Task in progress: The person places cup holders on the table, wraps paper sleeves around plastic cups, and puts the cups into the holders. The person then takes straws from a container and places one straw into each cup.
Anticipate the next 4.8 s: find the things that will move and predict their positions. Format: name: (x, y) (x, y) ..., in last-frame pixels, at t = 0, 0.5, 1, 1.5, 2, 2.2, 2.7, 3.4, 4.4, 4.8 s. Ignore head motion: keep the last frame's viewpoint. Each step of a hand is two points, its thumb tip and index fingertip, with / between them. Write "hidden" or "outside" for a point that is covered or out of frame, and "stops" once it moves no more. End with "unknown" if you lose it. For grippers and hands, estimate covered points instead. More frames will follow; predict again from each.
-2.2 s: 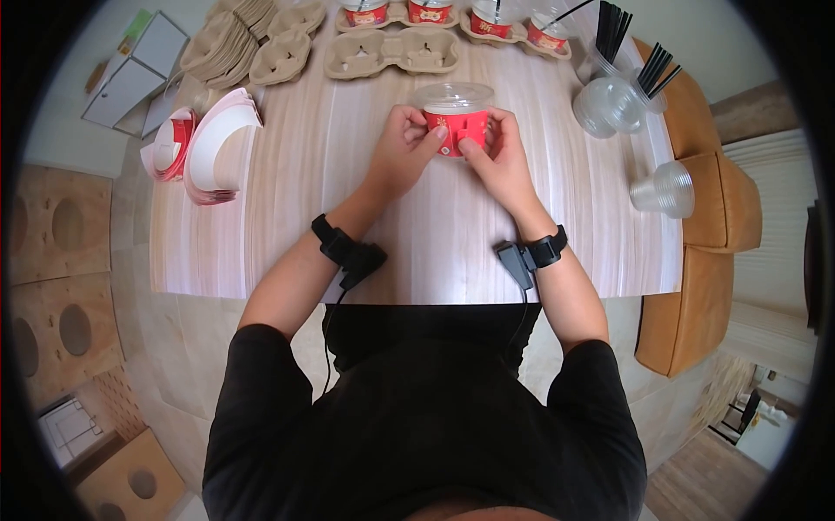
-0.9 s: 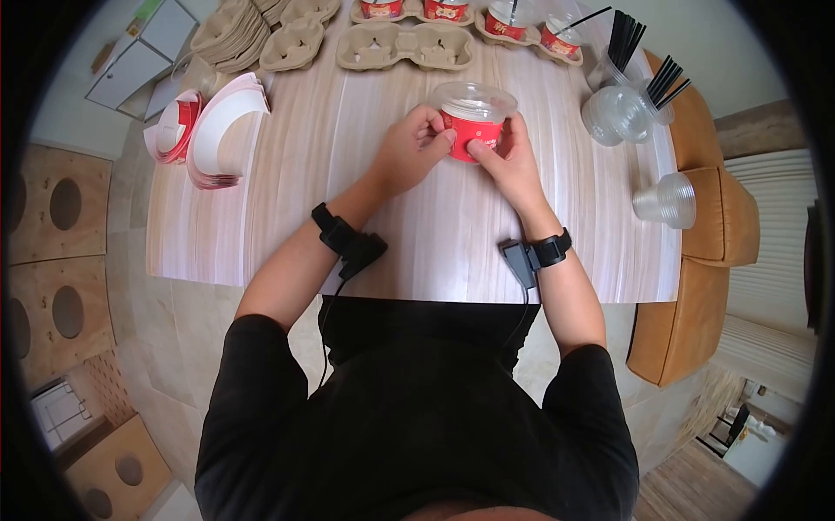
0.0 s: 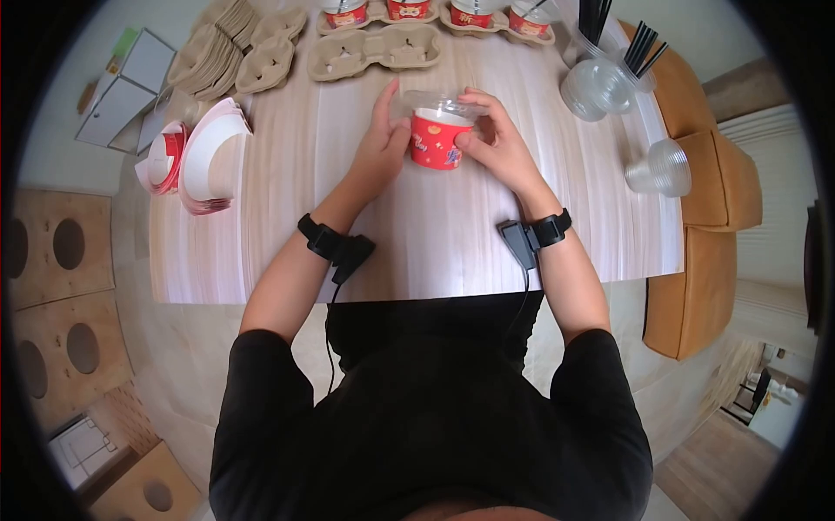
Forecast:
clear lidded cup with red sleeve: (440, 132) (434, 140) (417, 135) (418, 134) (416, 130) (420, 129) (435, 136) (434, 152) (375, 66) (334, 40)
black straw: hidden hidden hidden hidden outside outside (509, 76) (455, 101) (397, 18) (338, 3)
left hand: (404, 126)/(395, 86) (437, 148)/(405, 85) (416, 131)/(400, 90) (414, 128)/(399, 91) (413, 127)/(393, 88) (414, 131)/(398, 89) (435, 171)/(426, 105) (426, 165)/(438, 118) (320, 88)/(344, 69) (299, 93)/(317, 95)
right hand: (454, 141)/(462, 93) (453, 140)/(453, 113) (564, 14)/outside (567, 22)/(584, 8) (587, 10)/(598, 8) outside (510, 73)/(502, 56) (457, 91)/(445, 87) (375, 84)/(377, 36) (330, 52)/(330, 12)

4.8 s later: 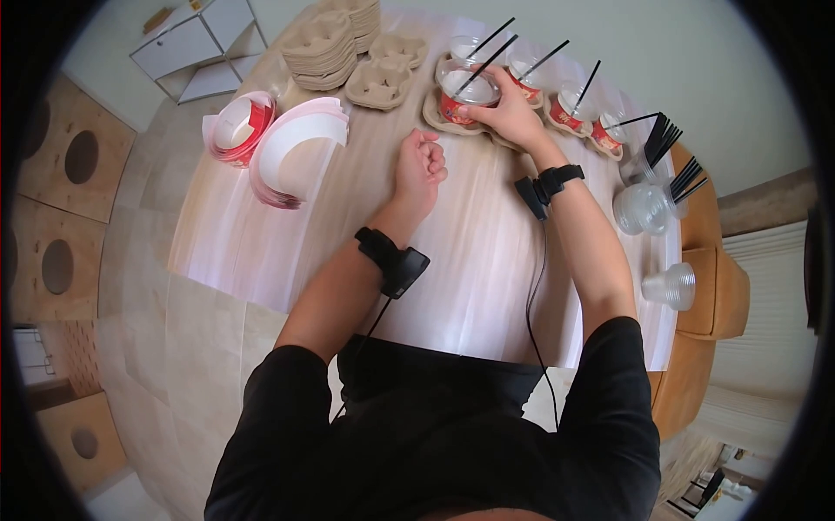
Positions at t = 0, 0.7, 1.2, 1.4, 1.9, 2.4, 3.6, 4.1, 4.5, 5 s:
clear plastic cup: hidden hidden hidden hidden (687, 288) (685, 288) (501, 214) (501, 213) (513, 194) (525, 210)
clear plastic lid: hidden hidden hidden hidden hidden hidden (658, 213) (654, 210) (599, 206) (529, 206)
left hand: (417, 131)/(433, 140) (418, 131)/(435, 130) (420, 131)/(436, 130) (426, 134)/(440, 134) (449, 148)/(462, 149) (458, 154)/(469, 157) (497, 185)/(517, 206) (495, 183)/(517, 202) (502, 197)/(513, 177) (512, 204)/(510, 185)
right hand: (463, 108)/(474, 69) (455, 117)/(474, 78) (492, 123)/(486, 84) (501, 133)/(506, 85) (682, 281)/(691, 267) (679, 305)/(678, 300) (648, 221)/(658, 209) (658, 231)/(660, 228) (629, 212)/(628, 208) (550, 224)/(553, 221)

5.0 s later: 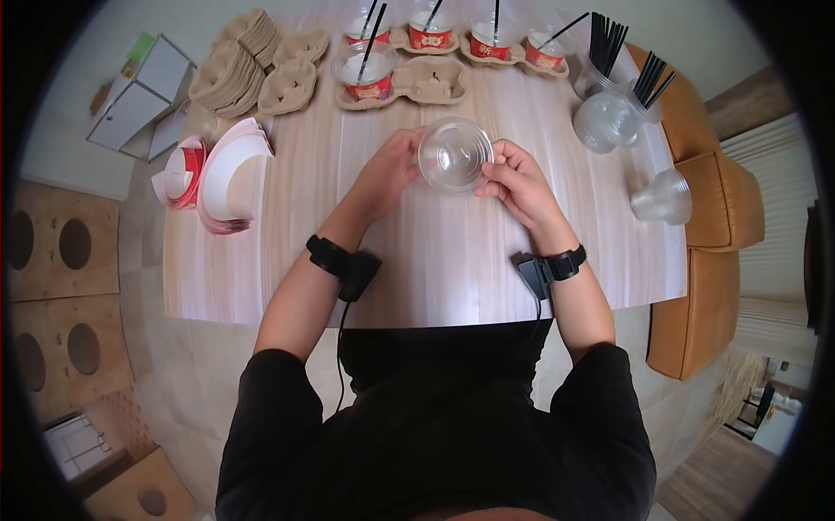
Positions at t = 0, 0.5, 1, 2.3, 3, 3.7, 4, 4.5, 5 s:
clear plastic cup: (451, 159) (444, 171) (450, 183) (449, 176) (423, 199) (456, 151) (442, 154) (447, 156) (457, 157)
clear plastic lid: (455, 154) (445, 165) (428, 173) (442, 158) (412, 200) (447, 126) (435, 127) (442, 132) (455, 130)
red paper sleeve: (224, 167) (224, 167) (224, 167) (223, 169) (354, 139) (444, 159) (438, 160) (454, 173) (460, 163)
left hand: (431, 158)/(429, 138) (409, 141)/(429, 149) (415, 144)/(433, 129) (208, 194)/(196, 198) (325, 158)/(313, 171) (436, 156)/(419, 121) (431, 156)/(403, 115) (445, 173)/(409, 116) (444, 161)/(421, 132)
right hand: (485, 166)/(488, 161) (458, 210)/(456, 147) (449, 203)/(446, 169) (470, 191)/(448, 160) (461, 235)/(441, 161) (481, 156)/(473, 132) (460, 197)/(467, 134) (463, 176)/(471, 135) (463, 169)/(473, 136)

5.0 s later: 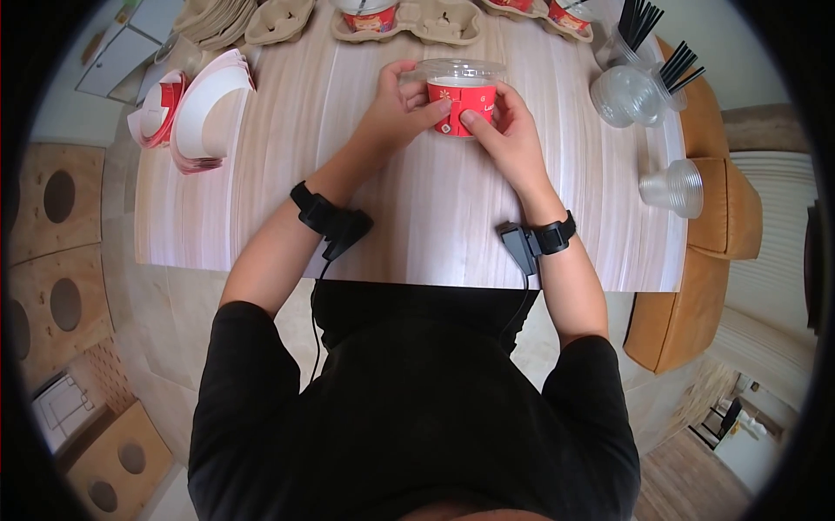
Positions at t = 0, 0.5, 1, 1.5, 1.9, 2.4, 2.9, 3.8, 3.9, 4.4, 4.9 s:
clear plastic cup: (459, 100) (461, 100) (462, 99) (466, 97) (463, 90) (454, 94) (464, 100) (464, 104) (461, 100) (455, 120) (446, 129)
clear plastic lid: (461, 70) (462, 71) (463, 70) (468, 67) (466, 62) (457, 66) (467, 72) (473, 78) (471, 75) (466, 92) (460, 104)
red paper sleeve: (461, 109) (460, 106) (464, 106) (468, 106) (465, 99) (453, 105) (458, 113) (455, 114) (454, 111) (454, 131) (448, 143)
left hand: (443, 102)/(422, 69) (447, 107)/(432, 97) (449, 108)/(430, 97) (455, 112)/(434, 102) (452, 106)/(432, 100) (438, 95)/(422, 97) (432, 100)/(429, 99) (453, 114)/(436, 91) (445, 105)/(430, 84) (440, 103)/(428, 69) (449, 122)/(436, 74)
right hand: (465, 113)/(480, 80) (464, 111)/(471, 86) (474, 108)/(474, 87) (473, 107)/(489, 79) (459, 114)/(484, 82) (475, 108)/(492, 85) (470, 119)/(509, 67) (480, 107)/(496, 70) (486, 104)/(493, 72) (479, 115)/(477, 82) (475, 132)/(468, 95)

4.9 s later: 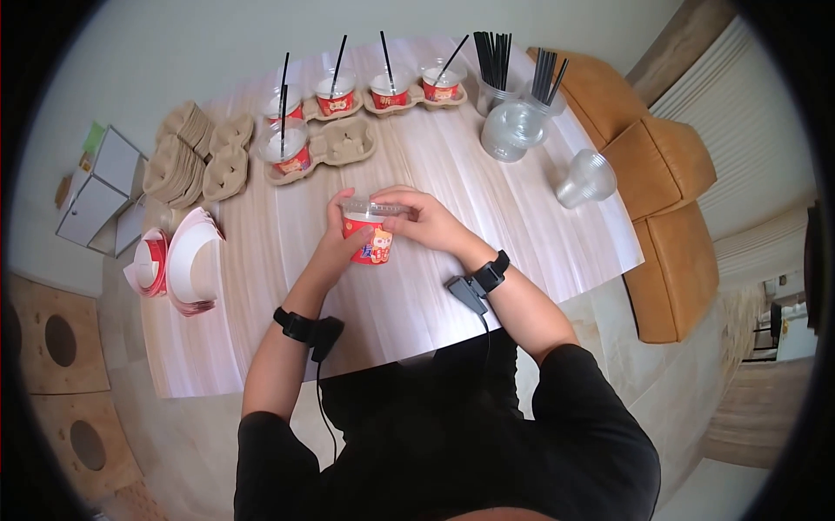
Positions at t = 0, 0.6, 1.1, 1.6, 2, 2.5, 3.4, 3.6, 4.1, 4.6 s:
clear plastic cup: (369, 232) (359, 222) (354, 219) (355, 218) (353, 217) (367, 224) (360, 225) (360, 225) (357, 216) (339, 123)
clear plastic lid: (372, 208) (358, 198) (351, 194) (353, 194) (349, 192) (369, 212) (356, 203) (356, 203) (355, 195) (338, 109)
red paper sleeve: (369, 242) (361, 231) (357, 227) (357, 225) (356, 224) (368, 242) (367, 239) (366, 240) (361, 229) (343, 137)
black straw: hidden hidden hidden (489, 52) (526, 19) (402, 144) (350, 176) (352, 175) (346, 166) (341, 90)
left hand: (369, 226)/(350, 191) (348, 213)/(343, 187) (347, 211)/(332, 183) (346, 211)/(334, 185) (345, 211)/(339, 187) (375, 254)/(363, 194) (360, 238)/(348, 184) (360, 236)/(345, 184) (348, 228)/(340, 184) (306, 198)/(328, 193)
right hand: (388, 225)/(374, 200) (475, 81)/(484, 57) (468, 83)/(476, 62) (479, 79)/(491, 61) (507, 38)/(510, 26) (409, 142)/(401, 126) (373, 239)/(362, 184) (368, 243)/(357, 192) (359, 224)/(353, 174) (336, 141)/(350, 98)

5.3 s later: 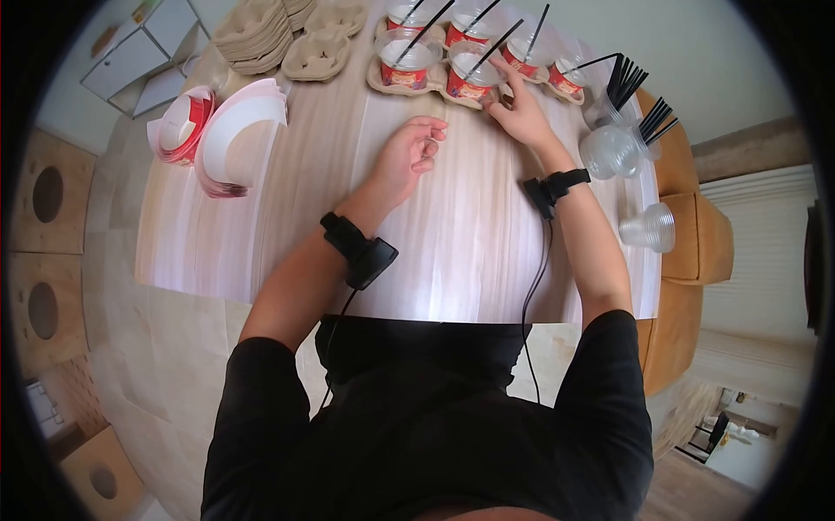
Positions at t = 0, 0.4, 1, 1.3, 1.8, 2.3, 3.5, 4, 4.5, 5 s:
brown pulp cup holder: (324, 42) (324, 42) (324, 42) (324, 42) (324, 42) (328, 38) (307, 20) (425, 205) (518, 199) (544, 133)
left hand: (425, 129)/(441, 127) (421, 128)/(437, 125) (424, 127)/(443, 125) (426, 130)/(443, 127) (420, 124)/(434, 131) (352, 49)/(354, 55) (327, 51)/(309, 69) (395, 258)/(409, 247) (466, 176)/(481, 158) (413, 131)/(419, 139)
right hand: (488, 102)/(494, 60) (487, 108)/(515, 88) (483, 96)/(475, 97) (483, 99)/(471, 98) (542, 158)/(527, 150) (539, 158)/(526, 153) (538, 160)/(526, 155) (518, 257)/(485, 233) (549, 231)/(542, 209) (554, 156)/(555, 140)

